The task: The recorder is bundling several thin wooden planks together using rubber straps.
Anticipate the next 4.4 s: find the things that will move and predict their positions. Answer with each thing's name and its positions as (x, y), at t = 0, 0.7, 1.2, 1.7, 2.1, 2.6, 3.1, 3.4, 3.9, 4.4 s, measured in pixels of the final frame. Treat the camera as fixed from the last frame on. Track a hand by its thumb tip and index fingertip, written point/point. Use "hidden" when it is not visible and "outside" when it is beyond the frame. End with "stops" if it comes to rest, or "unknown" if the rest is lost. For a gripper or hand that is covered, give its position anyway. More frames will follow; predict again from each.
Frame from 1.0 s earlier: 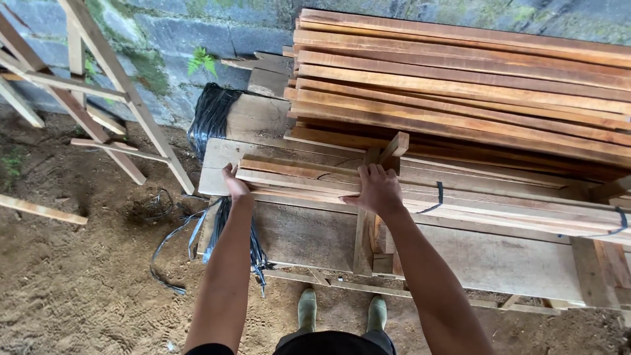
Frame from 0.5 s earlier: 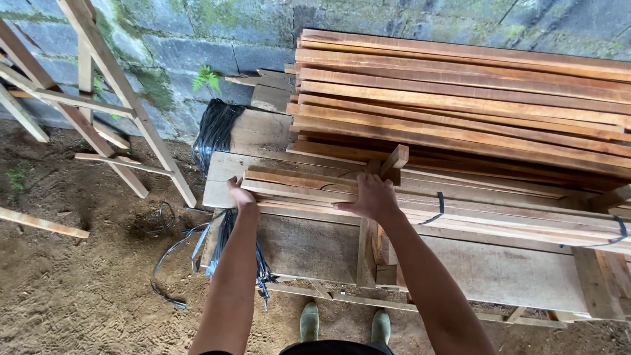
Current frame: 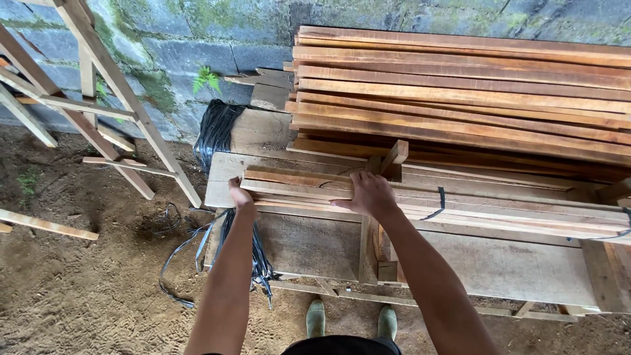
strapped bundle of thin wooden planks: (505, 210) (506, 208) (526, 216) (525, 212) (518, 209) (518, 208) (513, 208) (510, 208) (507, 207) (512, 205)
left hand: (234, 176)/(242, 175) (314, 171)/(305, 172) (337, 177)/(330, 178) (459, 212)/(451, 184) (452, 214)/(445, 181) (452, 214)/(443, 183) (465, 219)/(459, 186) (497, 224)/(500, 192) (494, 223)/(493, 191) (494, 219)/(494, 190)
right hand: (336, 205)/(355, 180) (362, 213)/(358, 175) (450, 222)/(458, 189) (467, 222)/(464, 183) (547, 228)/(556, 192) (547, 228)/(562, 200) (539, 228)/(552, 200) (529, 227)/(535, 190) (567, 229)/(570, 200) (570, 227)/(574, 201)

